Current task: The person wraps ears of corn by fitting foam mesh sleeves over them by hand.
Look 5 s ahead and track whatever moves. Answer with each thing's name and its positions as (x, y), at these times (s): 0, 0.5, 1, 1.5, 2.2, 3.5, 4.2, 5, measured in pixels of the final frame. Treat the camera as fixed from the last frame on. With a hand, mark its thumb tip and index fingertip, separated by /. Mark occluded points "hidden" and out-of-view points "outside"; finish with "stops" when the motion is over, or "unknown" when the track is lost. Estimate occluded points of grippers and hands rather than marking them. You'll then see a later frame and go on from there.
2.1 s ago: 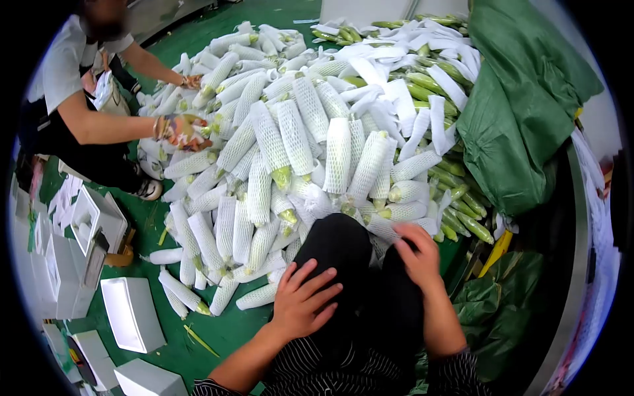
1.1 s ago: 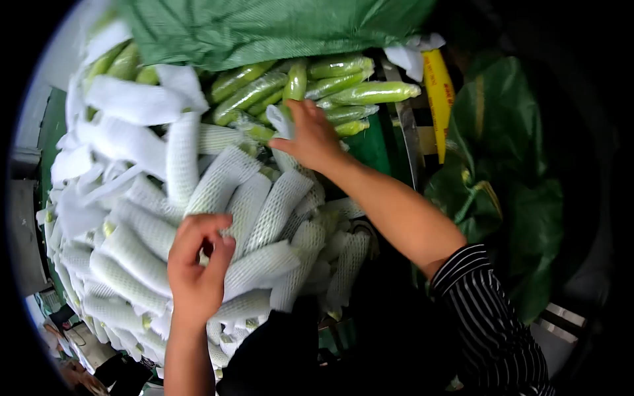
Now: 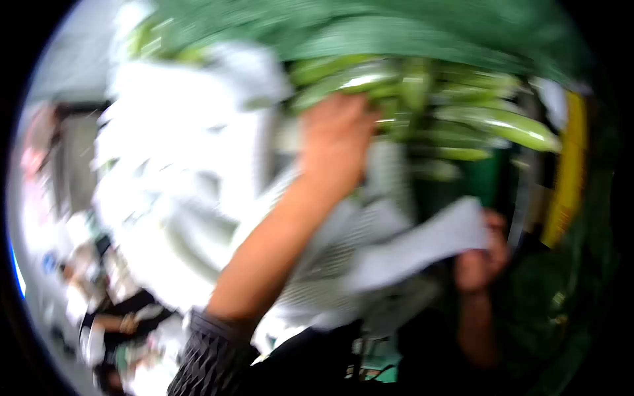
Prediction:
white foam mesh sleeve: (421, 246) (484, 277) (548, 260) (541, 251) (529, 244) (464, 194) (201, 178) hidden
plastic-wrapped ear of corn: hidden hidden hidden hidden (477, 236) (464, 191) (206, 182) hidden
white foam mesh sleeve: (189, 133) (189, 133) (189, 133) (189, 133) (189, 133) (189, 133) (189, 133) (346, 209)
left hand: (370, 130)/(378, 115) (397, 145)/(395, 133) (522, 254)/(527, 247) (506, 260)/(508, 252) (496, 243)/(501, 239) (482, 326)/(488, 316) (164, 177)/(157, 115) (276, 276)/(305, 191)
right hand: (464, 248)/(466, 235) (515, 244)/(518, 221) (537, 249)/(543, 232) (535, 237)/(534, 218) (515, 230)/(513, 216) (457, 251)/(458, 215) (374, 323)/(371, 281) (410, 284)/(424, 219)

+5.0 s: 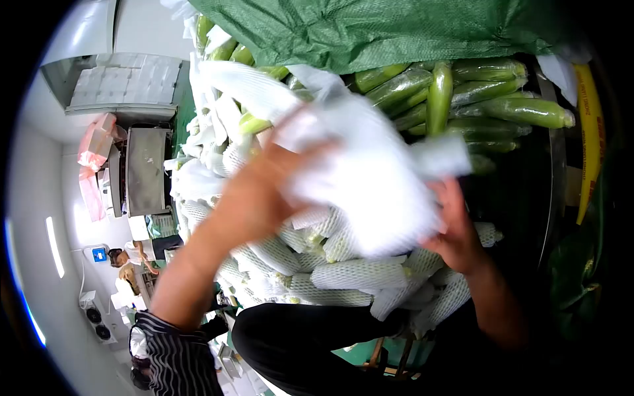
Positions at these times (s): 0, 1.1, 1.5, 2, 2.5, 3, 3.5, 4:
plastic-wrapped ear of corn: (439, 97) (439, 97) (439, 97) (449, 94) (452, 141) (468, 140) (485, 186) (493, 219)
white foam mesh sleeve: (371, 183) (474, 233) (456, 262) (451, 229) (530, 257) (543, 268) (554, 262) (488, 223)
white foam mesh sleeve: hidden (482, 155) (494, 171) stops
white foam mesh sleeve: hidden (508, 182) (507, 191) (505, 202) stops
white foam mesh sleeve: (317, 178) (340, 175) stops
left hand: (316, 214)/(332, 144) (479, 195)/(473, 164) (478, 163)/(476, 170) (461, 84)/(440, 62) (461, 132)/(462, 119) (472, 149)/(474, 129) (516, 239)/(527, 228) (471, 219)/(465, 218)
right hand: (422, 228)/(427, 177) (499, 185)/(503, 165) (485, 201)/(486, 174) (498, 225)/(501, 213) (532, 243)/(521, 226) (531, 243)/(523, 234) (552, 217)/(546, 206) (497, 213)/(495, 205)

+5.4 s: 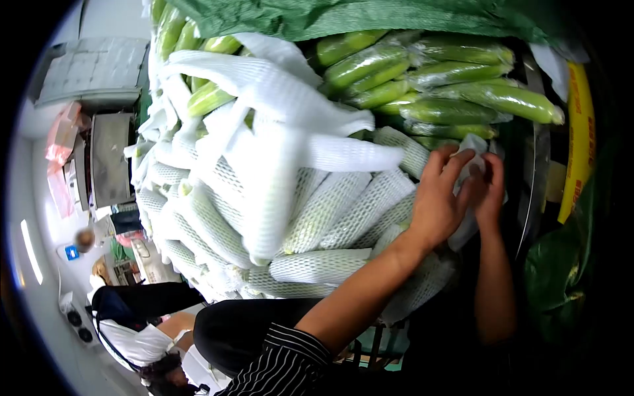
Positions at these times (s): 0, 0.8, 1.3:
plastic-wrapped ear of corn: hidden (381, 234) (148, 186)
white foam mesh sleeve: hidden (379, 235) (148, 181)
white foam mesh sleeve: (468, 173) (450, 201) (423, 256)
left hand: (470, 186)/(472, 156) (324, 256)/(349, 209) (390, 277)/(412, 218)
right hand: (469, 170)/(477, 155) (459, 196)/(460, 189) (434, 234)/(440, 222)

